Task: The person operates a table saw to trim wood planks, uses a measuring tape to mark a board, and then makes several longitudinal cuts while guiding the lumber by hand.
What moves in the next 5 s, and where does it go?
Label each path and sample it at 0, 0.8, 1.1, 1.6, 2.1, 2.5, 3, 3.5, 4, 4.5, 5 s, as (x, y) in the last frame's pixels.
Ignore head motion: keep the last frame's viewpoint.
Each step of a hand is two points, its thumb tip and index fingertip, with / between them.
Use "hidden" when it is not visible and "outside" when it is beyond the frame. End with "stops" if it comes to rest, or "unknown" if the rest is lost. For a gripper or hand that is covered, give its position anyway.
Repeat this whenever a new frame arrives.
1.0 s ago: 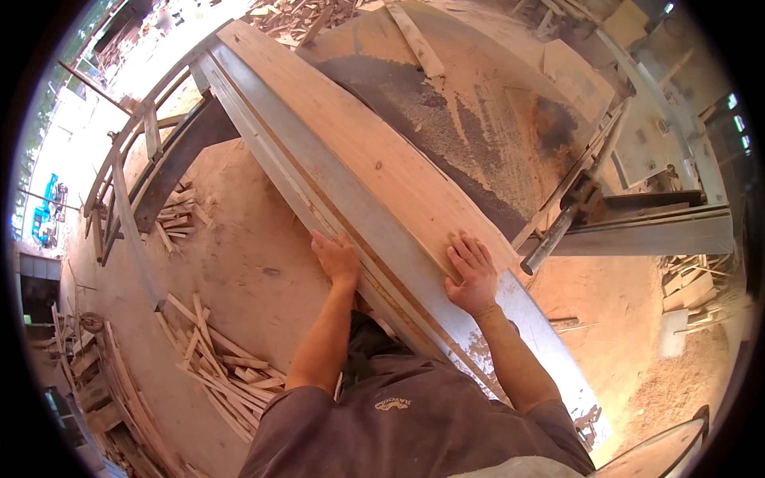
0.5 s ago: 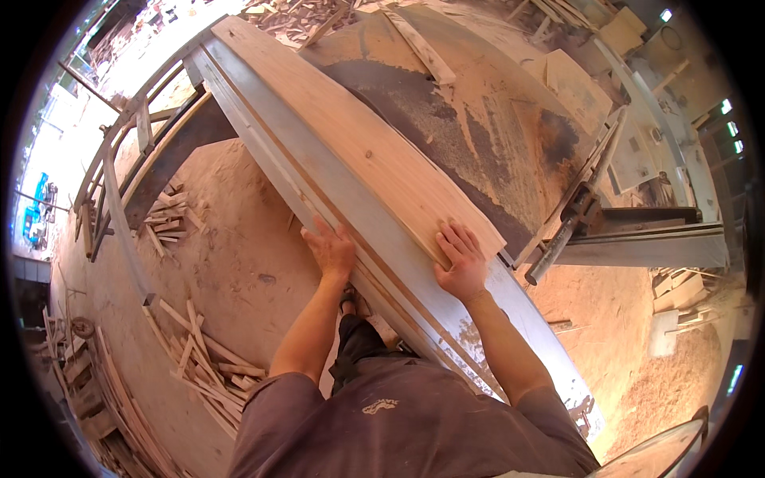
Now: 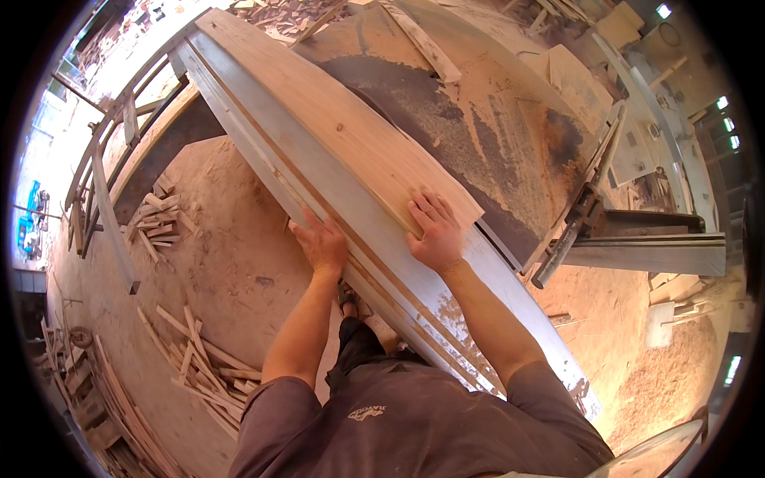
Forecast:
wide wooden plank: (325, 119) (310, 99) (306, 97) (303, 91) (307, 85) (297, 92) (290, 93) (275, 93) (277, 81) stops
long thin wooden offcut strip: hidden hidden hidden hidden hidden hidden (305, 27) (303, 24) outside outside outside
metal sliding saw table: (365, 233) (341, 219) (337, 216) (331, 204) (321, 181) (262, 142) (262, 142) (262, 142) (262, 142) (237, 111) (233, 98)
left hand: (328, 219)/(302, 208) (296, 184)/(275, 176) (286, 175)/(268, 167) (276, 161)/(260, 155) (271, 155)/(254, 148) (279, 159)/(257, 153) (238, 104)/(231, 89) (305, 50)/(311, 32) (317, 8)/(327, 2) unknown
right hand: (414, 231)/(413, 205) (377, 194)/(376, 169) (366, 182)/(365, 157) (350, 165)/(350, 142) (339, 152)/(339, 131) (317, 168)/(321, 150) (324, 165)/(328, 148) (324, 167)/(329, 150) (225, 215)/(235, 212) (223, 128)/(232, 126) (216, 22)/(219, 26)

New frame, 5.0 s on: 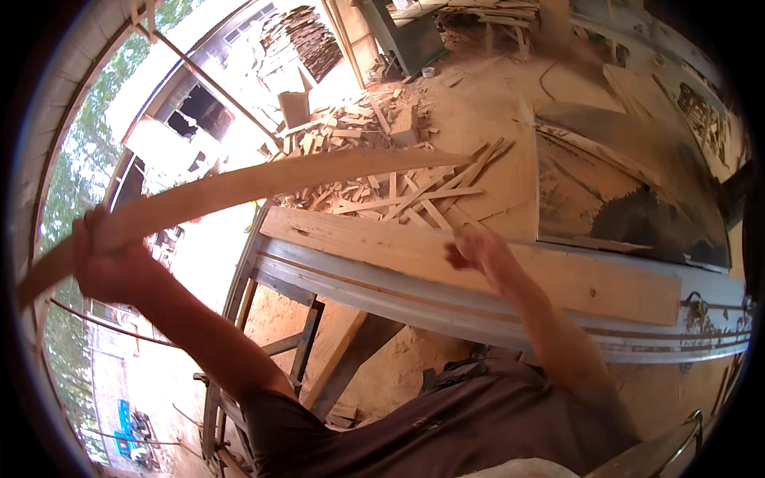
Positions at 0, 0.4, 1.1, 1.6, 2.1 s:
long thin wooden offcut strip: (221, 191) (331, 271) (338, 274) (390, 216) (607, 262)
left hand: (91, 216)/(86, 213) (147, 372)/(142, 361) (294, 329)/(293, 310) (304, 258)/(310, 240) (621, 289)/(625, 291)
right hand: (460, 240)/(451, 242) (439, 183)/(425, 179) (412, 212)/(403, 207) (520, 200)/(513, 172) (583, 434)/(605, 419)

